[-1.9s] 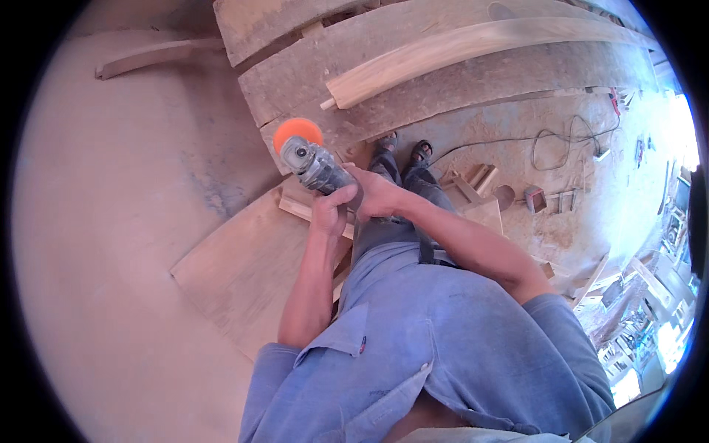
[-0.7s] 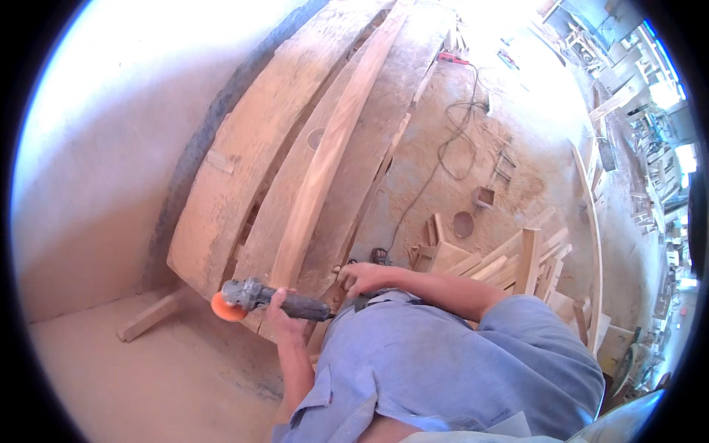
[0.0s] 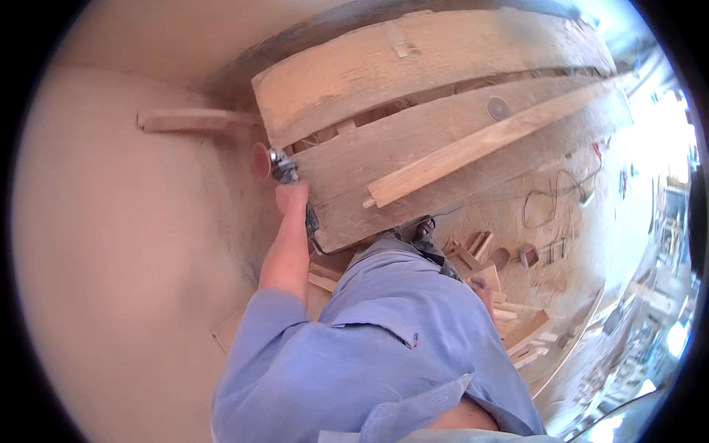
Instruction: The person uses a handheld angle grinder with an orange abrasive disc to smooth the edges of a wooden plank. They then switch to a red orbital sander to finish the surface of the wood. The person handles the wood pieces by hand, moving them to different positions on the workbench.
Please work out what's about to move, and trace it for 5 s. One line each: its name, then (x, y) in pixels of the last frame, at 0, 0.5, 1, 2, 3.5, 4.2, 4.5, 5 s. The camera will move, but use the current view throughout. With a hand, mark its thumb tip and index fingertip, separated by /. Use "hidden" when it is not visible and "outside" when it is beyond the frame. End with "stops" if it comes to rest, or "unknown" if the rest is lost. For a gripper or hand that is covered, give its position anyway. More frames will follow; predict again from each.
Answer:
grey angle grinder with orange disc: (288, 175) (306, 159) (307, 150) (307, 150) hidden hidden hidden hidden
long wooden plank with tenon ends: (493, 138) (493, 138) (493, 138) (563, 96) (586, 95) (574, 91) (583, 88) (599, 94)
left hand: (301, 187)/(288, 194) (323, 176)/(299, 170) (322, 170)/(298, 162) (421, 169)/(414, 143) (574, 103)/(568, 90) (556, 101)/(544, 83) (575, 95)/(566, 80) (591, 102)/(586, 90)
right hand: (465, 284)/(470, 277) (479, 275)/(484, 269) (467, 268)/(471, 259) (504, 288)/(504, 285) (534, 278)/(531, 281) (594, 242)/(591, 241) (613, 178)/(608, 178) (617, 100)/(614, 97)

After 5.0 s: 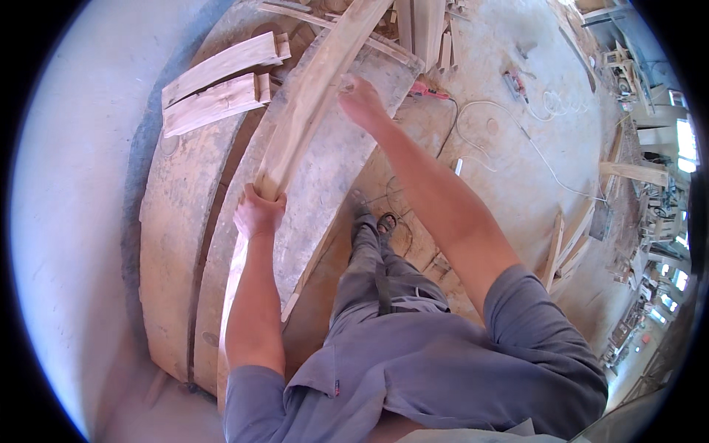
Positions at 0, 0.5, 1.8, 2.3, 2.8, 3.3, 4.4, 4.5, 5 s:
long wooden plank with tenon ends: (274, 175) (291, 175) (250, 156) (196, 156) (72, 127) (184, 194) (252, 267) stops
red sander with yellow-rimmed pad: (419, 89) (419, 89) (419, 89) (419, 89) (406, 95) (398, 88) (450, 166) (432, 178) (256, 288)
left hand: (280, 194)/(258, 191) (285, 196)/(264, 193) (319, 116)/(288, 87) (351, 46)/(316, 34) (306, 58)/(264, 54) (341, 60)/(302, 43) (441, 211)/(425, 199) (438, 216)/(423, 205) (259, 308)/(262, 293)
right hand: (342, 92)/(343, 83) (352, 130)/(352, 133) (465, 164)/(463, 161) (446, 111)/(442, 109) (440, 112)/(436, 109) (416, 124)/(419, 125) (500, 230)/(497, 222) (496, 238)/(491, 229) (359, 263)/(338, 246)

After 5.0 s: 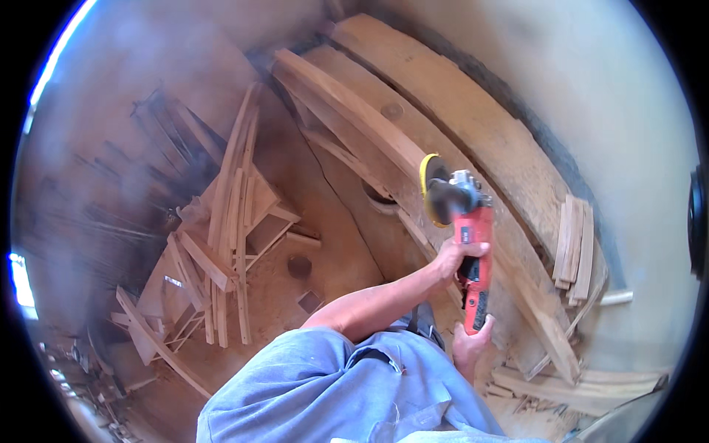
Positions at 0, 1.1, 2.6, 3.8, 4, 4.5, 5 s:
red sander with yellow-rimmed pad: (473, 230) (439, 225) (301, 77) (390, 178) (384, 164) (329, 98) (293, 68)
left hand: (486, 246)/(482, 245) (403, 189)/(403, 190) (275, 72)/(275, 75) (367, 152)/(369, 155) (359, 140)/(361, 144) (300, 89)/(301, 90) (273, 67)/(273, 69)
right hand: (461, 325)/(484, 316) (408, 289)/(414, 289) (289, 100)/(297, 105) (357, 242)/(361, 243) (351, 229)/(355, 230) (314, 140)/(319, 144) (284, 94)/(287, 96)

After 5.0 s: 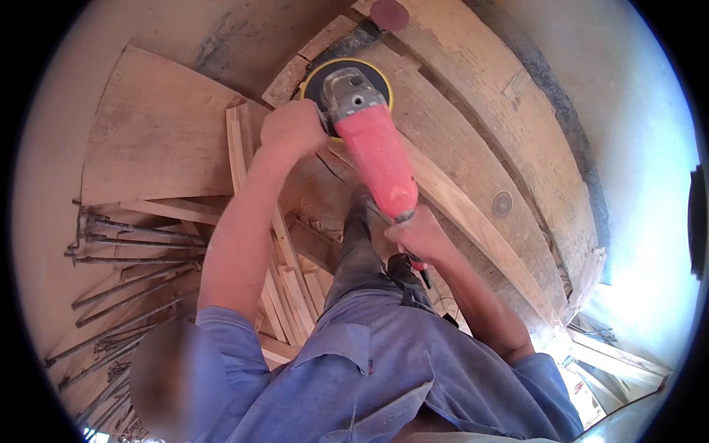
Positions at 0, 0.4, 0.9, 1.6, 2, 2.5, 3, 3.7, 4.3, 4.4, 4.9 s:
red sander with yellow-rimmed pad: (371, 142) (368, 160) (441, 238) (516, 327) (483, 274) (477, 268) (521, 322) (522, 319) (524, 319) (527, 325) (538, 341)
left hand: (315, 133)/(309, 128) (316, 149)/(308, 141) (415, 223)/(403, 216) (512, 309)/(510, 301) (470, 257)/(459, 249) (453, 253)/(441, 245) (516, 313)/(511, 306) (519, 312)/(514, 306) (516, 313)/(512, 307) (522, 319)/(519, 314) (536, 334)/(534, 329)
right hand: (391, 232)/(400, 239) (387, 247)/(393, 252) (433, 309)/(430, 303) (477, 364)/(481, 362) (469, 337)/(464, 332) (478, 330)/(473, 327) (500, 363)/(496, 361) (505, 359)/(504, 350) (515, 360)/(512, 350) (518, 362)/(514, 353) (528, 371)/(525, 365)

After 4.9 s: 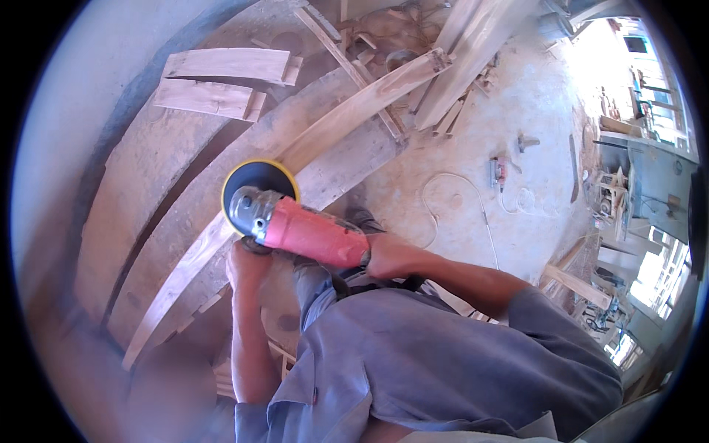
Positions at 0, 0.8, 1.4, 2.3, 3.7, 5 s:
red sander with yellow-rimmed pad: (299, 229) (322, 219) (296, 221) (481, 121) (450, 144) (420, 141)
left hand: (268, 247)/(260, 246) (284, 239)/(274, 237) (270, 245)/(263, 246) (447, 107)/(435, 105) (426, 132)/(413, 131) (390, 138)/(380, 138)
right hand: (372, 265)/(367, 254) (379, 276)/(378, 266) (378, 249)/(370, 239) (493, 190)/(497, 193) (484, 203)/(478, 196) (471, 192)/(467, 189)

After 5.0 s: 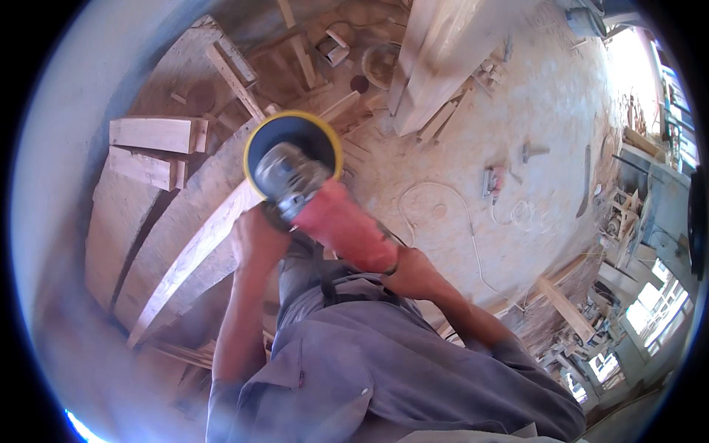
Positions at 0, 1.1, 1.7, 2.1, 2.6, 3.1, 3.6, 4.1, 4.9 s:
red sander with yellow-rimmed pad: (327, 214) (230, 270) (251, 261) (387, 206) (354, 234) (421, 185) (247, 261) (183, 305) (287, 231)
left hand: (284, 220)/(276, 218) (207, 280)/(202, 276) (221, 270)/(215, 265) (332, 200)/(326, 193) (313, 231)/(303, 227) (360, 179)/(357, 172) (212, 276)/(213, 272) (182, 316)/(180, 316) (251, 260)/(251, 253)
right hand: (384, 273)/(387, 262) (282, 315)/(281, 297) (306, 310)/(308, 291) (402, 288)/(407, 286) (390, 293)/(394, 277) (428, 270)/(433, 271) (307, 311)/(311, 304) (226, 323)/(232, 315) (363, 285)/(368, 279)

